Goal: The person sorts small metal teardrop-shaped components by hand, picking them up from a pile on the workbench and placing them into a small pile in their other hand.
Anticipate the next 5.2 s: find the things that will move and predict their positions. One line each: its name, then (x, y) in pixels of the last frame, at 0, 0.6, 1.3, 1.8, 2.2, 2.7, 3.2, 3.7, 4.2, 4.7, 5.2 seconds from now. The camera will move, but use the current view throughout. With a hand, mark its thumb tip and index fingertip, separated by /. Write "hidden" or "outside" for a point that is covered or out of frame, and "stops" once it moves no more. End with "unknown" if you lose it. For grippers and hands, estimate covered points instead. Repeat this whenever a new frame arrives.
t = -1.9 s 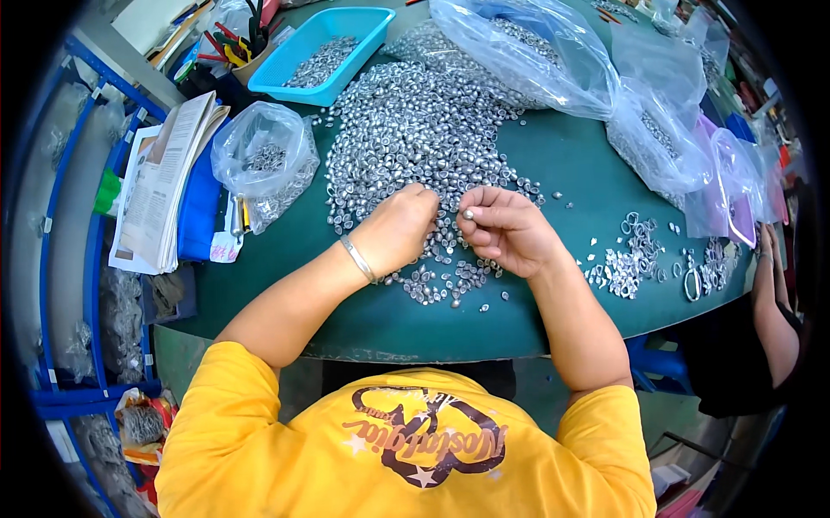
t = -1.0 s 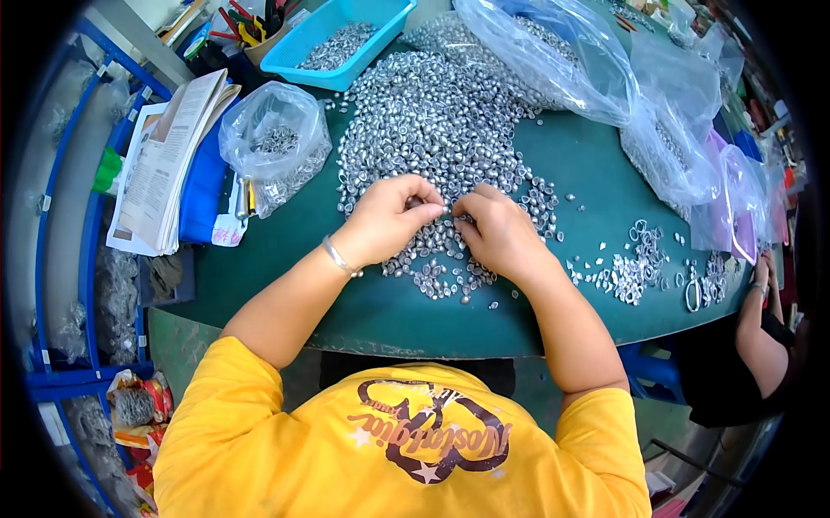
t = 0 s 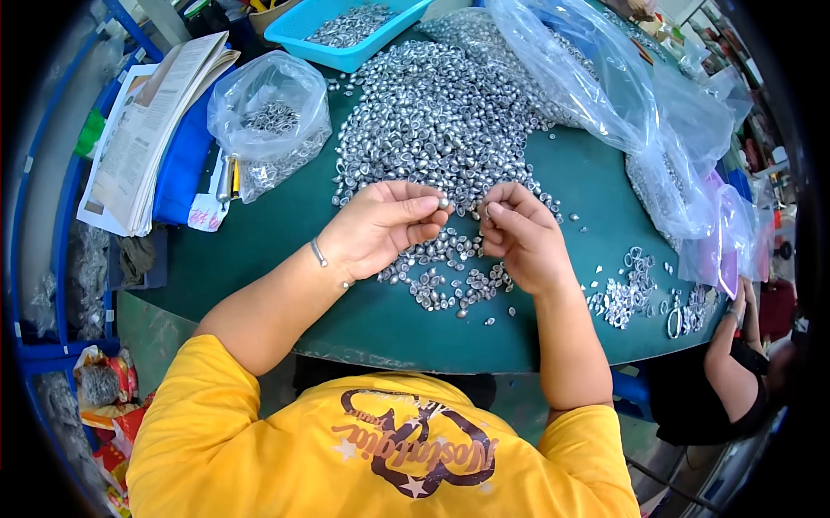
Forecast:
metal teardrop piece: (444, 203) (415, 199) hidden hidden hidden hidden hidden hidden hidden hidden hidden
metal teardrop piece: (489, 207) (521, 209) hidden hidden hidden hidden hidden hidden hidden hidden hidden
metal teardrop piece: hidden hidden (470, 242) (480, 240) (489, 224) hidden hidden hidden hidden hidden hidden
metal teardrop piece: hidden hidden hidden (470, 237) (463, 233) (413, 210) hidden hidden hidden hidden hidden
metal teardrop piece: hidden hidden hidden hidden hidden hidden (455, 255) (525, 235) hidden hidden hidden
left hand: (428, 199)/(439, 196) (407, 187)/(426, 184) (451, 244)/(454, 236) (462, 242)/(467, 237) (450, 224)/(462, 240) (412, 194)/(435, 194) (429, 259)/(427, 249) (438, 258)/(440, 247) (435, 256)/(437, 247) (444, 243)/(445, 231) (437, 235)/(443, 222)
right hand: (493, 204)/(486, 201) (527, 212)/(516, 194) (479, 244)/(479, 238) (487, 244)/(484, 236) (489, 233)/(496, 216) (521, 231)/(515, 224) (462, 261)/(462, 251) (521, 231)/(518, 220) (461, 248)/(458, 235) (456, 244)/(455, 237) (461, 232)/(459, 222)

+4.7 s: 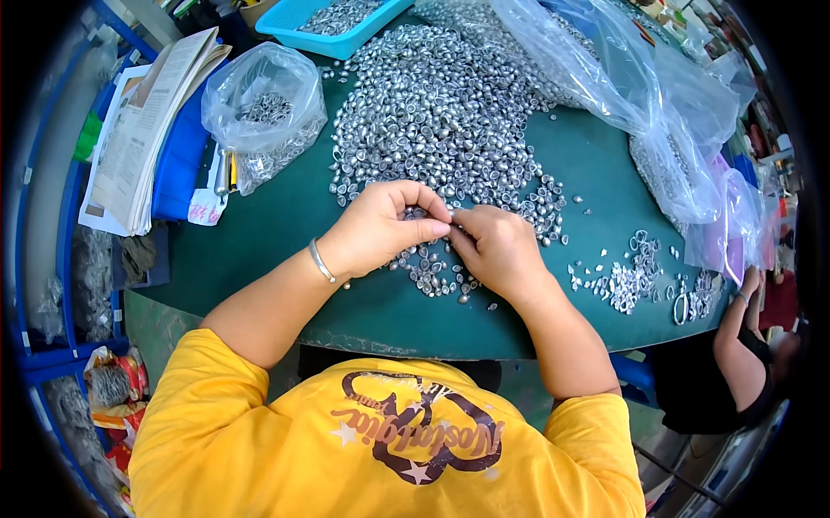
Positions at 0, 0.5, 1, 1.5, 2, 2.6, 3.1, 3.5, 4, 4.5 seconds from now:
metal teardrop piece: hidden hidden (454, 211) (447, 205) (438, 192) hidden hidden hidden hidden hidden
metal teardrop piece: hidden hidden (471, 215) (487, 209) hidden hidden hidden hidden hidden hidden
left hand: (443, 228)/(444, 215) (436, 219)/(442, 206) (446, 217)/(454, 201) (433, 199)/(455, 201) (422, 186)/(430, 184) (416, 233)/(411, 224) (419, 192)/(427, 186) (420, 191)/(436, 187) (440, 255)/(462, 286) (443, 303)/(445, 329)
right hand: (455, 228)/(455, 221) (461, 216)/(459, 206) (479, 217)/(469, 208) (499, 202)/(479, 206) (479, 219)/(474, 218) (465, 231)/(462, 224) (455, 218)/(457, 211) (467, 218)/(464, 209) (444, 268)/(438, 269) (464, 194)/(455, 183)

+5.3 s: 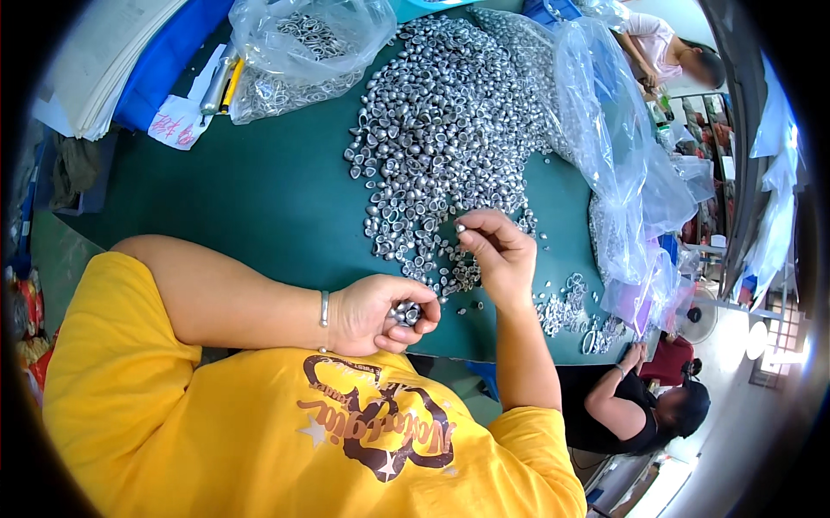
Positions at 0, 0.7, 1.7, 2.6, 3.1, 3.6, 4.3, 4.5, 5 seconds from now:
handful of metal teardrop pieces: (406, 313) (401, 248) (397, 265) (394, 324) (394, 323) (394, 324) (395, 325) (400, 324) (394, 322)
metal teardrop piece: hidden hidden hidden hidden hidden hidden (496, 288) (481, 297) hidden
left hand: (428, 293)/(430, 321) (420, 211)/(422, 248) (416, 231)/(417, 265) (418, 306)/(413, 330) (415, 304)/(414, 330) unknown
right hand: (463, 233)/(463, 222) (422, 339)/(412, 328) (454, 322)/(448, 315) (445, 313)/(455, 306) (472, 317)/(470, 312) (490, 303)/(489, 296) (508, 280)/(501, 284) (499, 286)/(487, 294) (511, 271)/(519, 263)

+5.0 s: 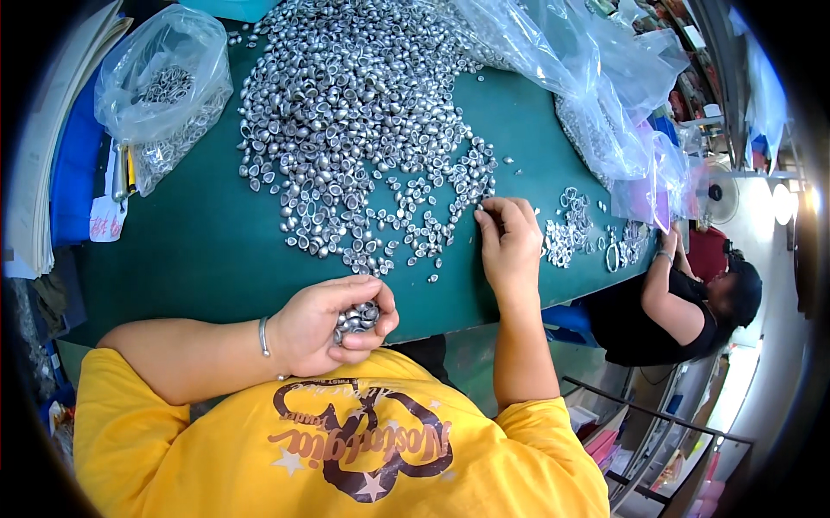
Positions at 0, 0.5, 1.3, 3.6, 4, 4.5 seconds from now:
right hand: (487, 213)/(492, 202) (512, 227)/(508, 209) (531, 215)/(533, 206) (544, 182)/(533, 179) (502, 168)/(501, 164) (555, 163)/(549, 155)

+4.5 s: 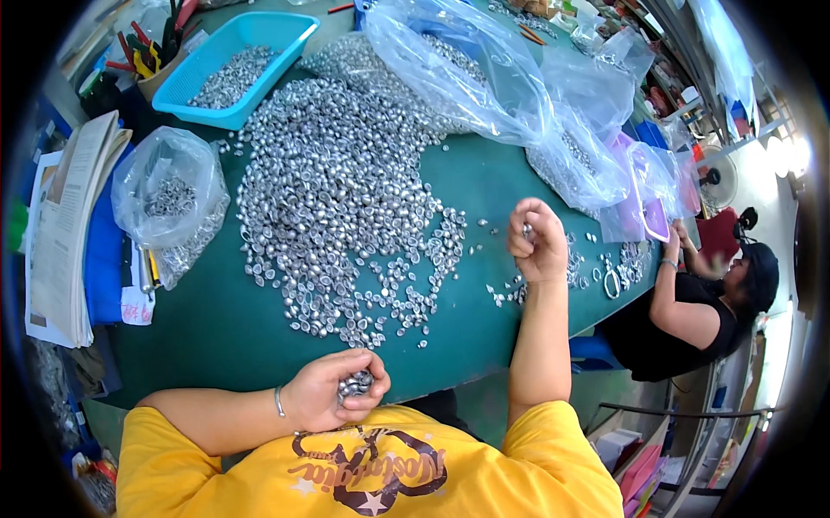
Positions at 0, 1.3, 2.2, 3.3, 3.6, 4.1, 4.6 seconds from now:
handful of metal teardrop pieces: hidden (355, 386) (341, 366) hidden hidden hidden hidden
right hand: (522, 215)/(516, 209) (465, 238)/(467, 231) (441, 234)/(435, 228) (449, 196)/(443, 190) (455, 210)/(445, 207) (456, 242)/(449, 236) (454, 232)/(447, 225)

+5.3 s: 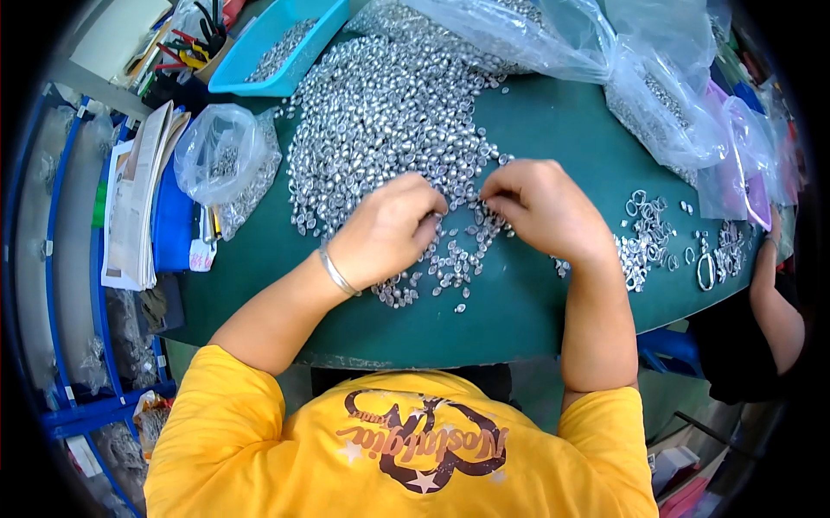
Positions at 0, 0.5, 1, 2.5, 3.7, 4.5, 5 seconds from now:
left hand: (431, 220)/(439, 209) (381, 266)/(383, 259) (398, 276)/(397, 267) (374, 237)/(381, 223) (385, 286)/(386, 275) (373, 247)/(380, 247) (361, 244)/(379, 238)
right hand: (502, 199)/(496, 196) (477, 231)/(472, 226) (443, 237)/(438, 226) (462, 289)/(451, 277) (422, 282)/(419, 276) (421, 274)/(419, 267) (415, 262)/(407, 258)

